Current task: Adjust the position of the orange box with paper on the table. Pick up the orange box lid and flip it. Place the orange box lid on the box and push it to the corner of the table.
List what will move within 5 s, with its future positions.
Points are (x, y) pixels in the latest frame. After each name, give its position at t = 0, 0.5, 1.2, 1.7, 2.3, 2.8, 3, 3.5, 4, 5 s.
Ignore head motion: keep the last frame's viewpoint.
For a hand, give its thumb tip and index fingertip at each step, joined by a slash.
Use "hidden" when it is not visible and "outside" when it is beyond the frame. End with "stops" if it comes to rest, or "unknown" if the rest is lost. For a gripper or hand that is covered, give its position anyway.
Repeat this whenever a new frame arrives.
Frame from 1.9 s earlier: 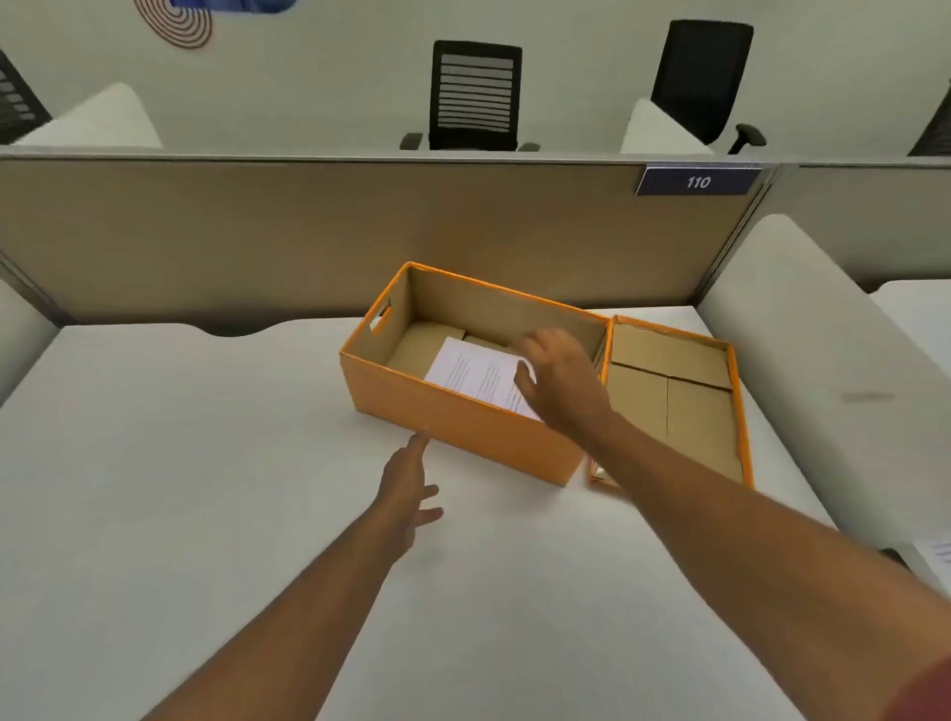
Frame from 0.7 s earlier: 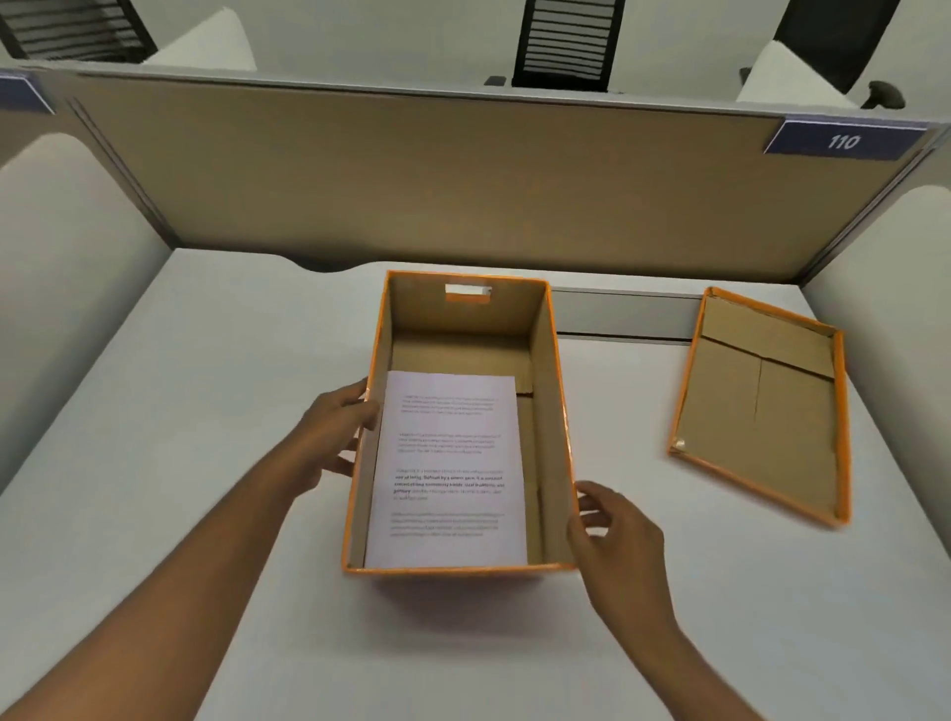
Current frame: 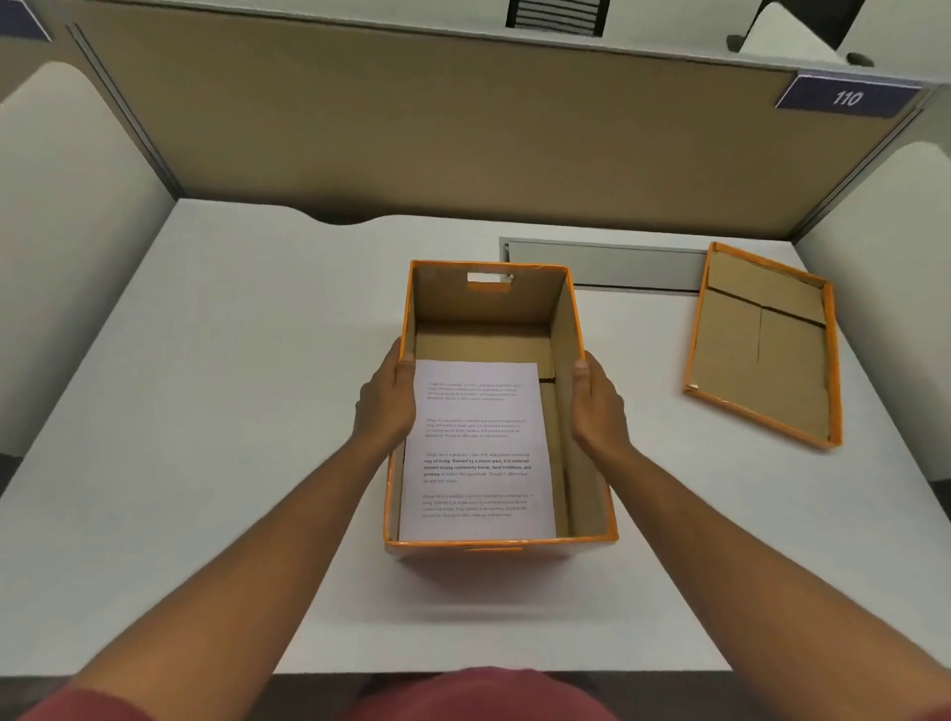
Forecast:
orange cardboard box: (495, 409) (479, 445) (469, 440) stops
orange box lid: (764, 342) (764, 342) (764, 342) (764, 342) (730, 432) (717, 429) (728, 409) (704, 360) (676, 406) (480, 432)
left hand: (407, 354)/(399, 339) (385, 390)/(379, 370) (429, 404)/(400, 354) (680, 408)/(658, 366) (733, 484)/(720, 447) (747, 491)/(710, 449) (787, 472)/(724, 438) (828, 398)/(794, 366) (759, 420)/(710, 337) (392, 429)/(372, 405)
right hand: (581, 362)/(584, 354) (569, 405)/(576, 390) (586, 399)/(585, 389) (732, 427)/(743, 402) (758, 561)/(747, 525) (847, 474)/(863, 459) (875, 443)/(873, 422) (854, 407)/(842, 384) (798, 430)/(774, 433) (573, 433)/(575, 415)

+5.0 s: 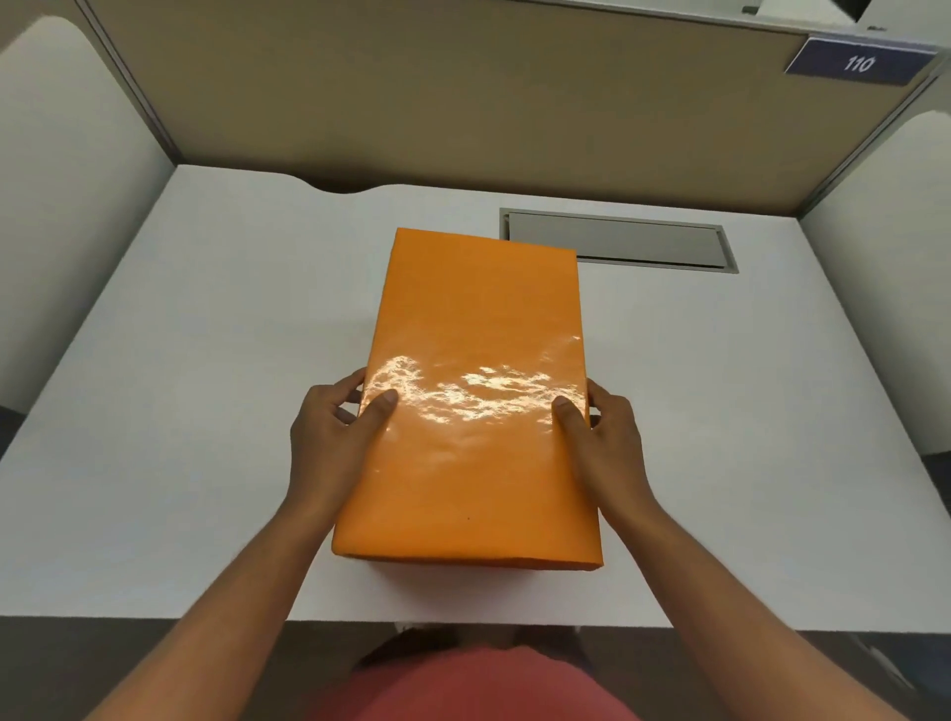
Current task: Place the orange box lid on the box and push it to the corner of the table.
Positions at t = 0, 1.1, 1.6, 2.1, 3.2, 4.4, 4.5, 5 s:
orange cardboard box: (473, 571) (473, 571) (473, 571) (473, 571) (467, 575) (131, 448) (138, 449) (145, 435)
orange box lid: (475, 398) (479, 411) (486, 417) (489, 411) (467, 404) (202, 310) (208, 312) (195, 298)
left hand: (385, 384)/(366, 362) (396, 351)/(359, 317) (422, 263)/(393, 238) (407, 272)/(372, 248) (431, 414)/(404, 393) (53, 301)/(72, 293) (55, 301)/(71, 300) (68, 322)/(91, 288)
right hand: (564, 392)/(567, 377) (551, 361)/(580, 333) (520, 279)/(545, 252) (538, 284)/(568, 259) (517, 427)/(547, 410) (140, 305)/(220, 308) (143, 305)/(232, 307) (105, 335)/(160, 295)

